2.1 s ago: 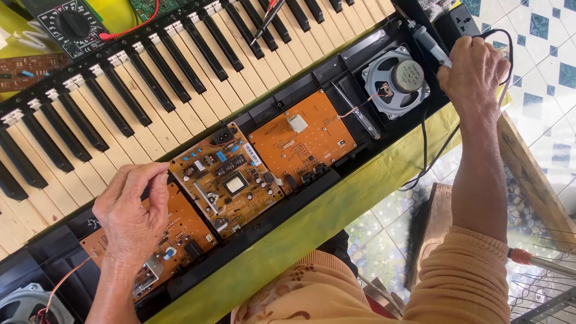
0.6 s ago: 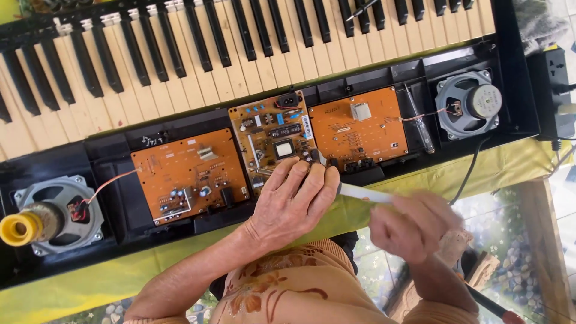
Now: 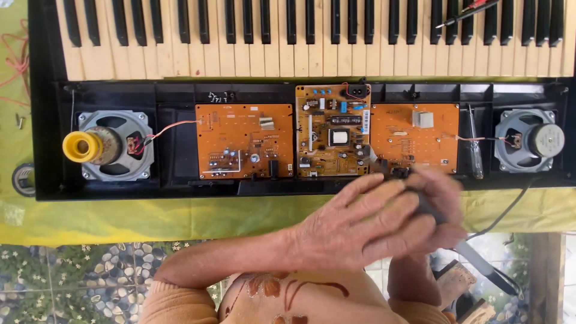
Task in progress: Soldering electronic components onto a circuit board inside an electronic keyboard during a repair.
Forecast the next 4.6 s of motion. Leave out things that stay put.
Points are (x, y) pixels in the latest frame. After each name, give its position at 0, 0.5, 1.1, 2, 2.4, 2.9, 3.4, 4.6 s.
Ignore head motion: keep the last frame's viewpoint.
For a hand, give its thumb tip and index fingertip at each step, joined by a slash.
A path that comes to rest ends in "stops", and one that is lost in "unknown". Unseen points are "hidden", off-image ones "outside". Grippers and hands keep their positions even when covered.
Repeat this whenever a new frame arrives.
grey and white soldering iron: (436, 221) (428, 172) (427, 97) (484, 93) (378, 144) (329, 135) (333, 135) (327, 138)
right hand: (457, 237)/(418, 173) (390, 163)/(410, 131) (389, 91)/(393, 60) (443, 82)/(437, 70) (340, 138)/(339, 127) (295, 140)/(294, 126) (296, 135)/(296, 123) (291, 139)/(294, 127)

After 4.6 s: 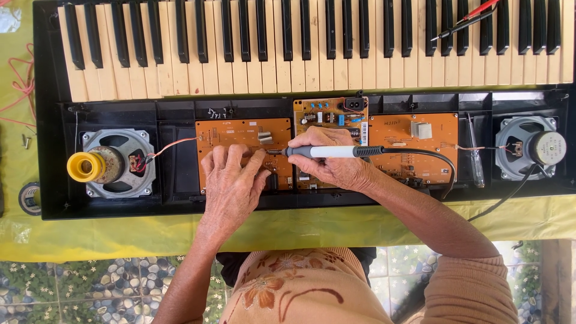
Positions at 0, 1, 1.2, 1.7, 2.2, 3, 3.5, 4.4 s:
grey and white soldering iron: (324, 151) (327, 147) (330, 146) (357, 139) (419, 122) (422, 128) (431, 146) (416, 108)
left hand: (266, 170)/(261, 155) (267, 169)/(260, 155) (267, 169)/(260, 155) (267, 172)/(263, 155) (269, 169)/(263, 155) (358, 137)/(358, 123) (373, 129)/(364, 116) (356, 118)/(347, 112)
right hand: (288, 153)/(290, 141) (293, 148)/(294, 138) (294, 146)/(295, 137) (315, 137)/(315, 131) (375, 115)/(371, 120) (376, 121)/(375, 118) (514, 170)/(572, 126) (385, 113)/(382, 91)

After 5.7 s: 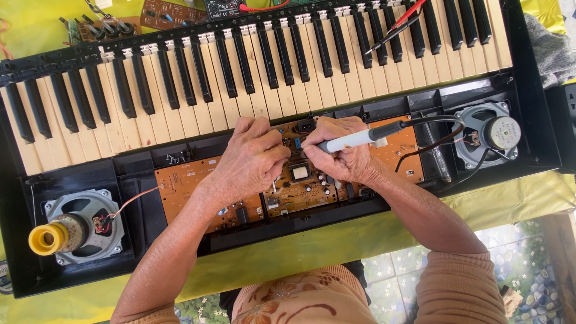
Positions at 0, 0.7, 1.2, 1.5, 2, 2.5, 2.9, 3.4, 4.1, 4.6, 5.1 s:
grey and white soldering iron: (342, 142) (333, 146) (327, 145) (328, 141) (331, 137) (330, 134) (327, 139) (338, 138) (334, 141) (331, 135) (329, 155)
left hand: (285, 155)/(280, 158) (272, 153)/(266, 156) (268, 156)/(264, 152) (265, 159)/(262, 145) (271, 170)/(264, 147) (272, 171)/(265, 149) stops

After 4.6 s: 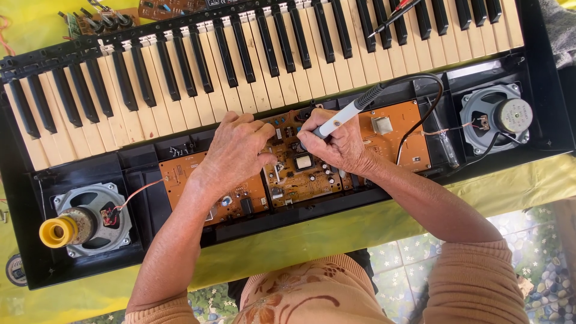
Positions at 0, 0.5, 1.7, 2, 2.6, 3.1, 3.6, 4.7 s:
grey and white soldering iron: (334, 122) (332, 142) (339, 111) (343, 113) (402, 92) (391, 102) (383, 103) (383, 99)
right hand: (301, 127)/(304, 136) (299, 139)/(304, 148) (302, 122)/(305, 131) (299, 137)/(305, 135) (362, 101)/(351, 99) (351, 104)/(350, 104) (343, 102)/(344, 101) (346, 100)/(347, 98)

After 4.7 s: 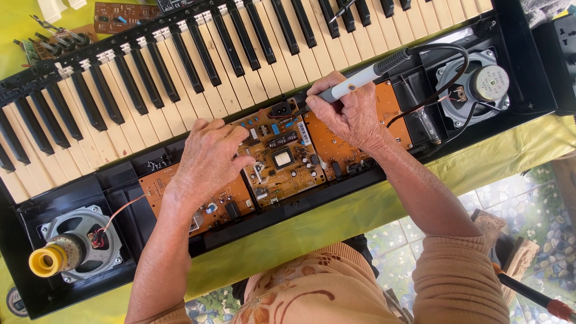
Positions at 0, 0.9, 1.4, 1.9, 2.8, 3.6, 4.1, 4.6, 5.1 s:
grey and white soldering iron: (347, 86) (347, 84) (355, 87) (349, 90) (350, 91) (339, 115) (343, 137) (356, 78) (344, 66)
right hand: (310, 92)/(310, 90) (311, 91)/(312, 90) (315, 92)/(315, 91) (313, 94)/(313, 94) (312, 95)/(313, 95) (313, 112)/(305, 111) (307, 115)/(317, 123) (307, 90)/(317, 93) (308, 92)/(312, 86)

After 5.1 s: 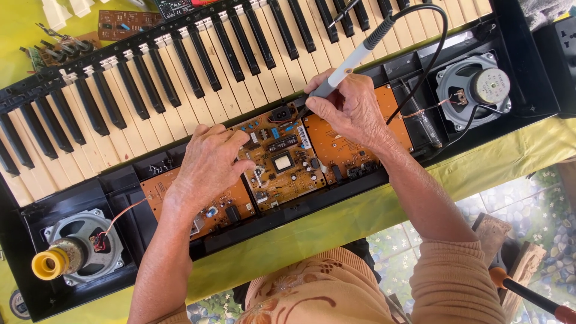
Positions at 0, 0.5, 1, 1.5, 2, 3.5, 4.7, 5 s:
grey and white soldering iron: (342, 71) (335, 78) (336, 90) (349, 95) (333, 109) (335, 93) (347, 106) (339, 113)
right hand: (306, 96)/(310, 91) (300, 102)/(305, 92) (299, 107)/(306, 97) (302, 104)/(308, 97) (295, 113)/(302, 104) (299, 106)/(305, 99) (305, 108)/(310, 99) (298, 116)/(305, 109)

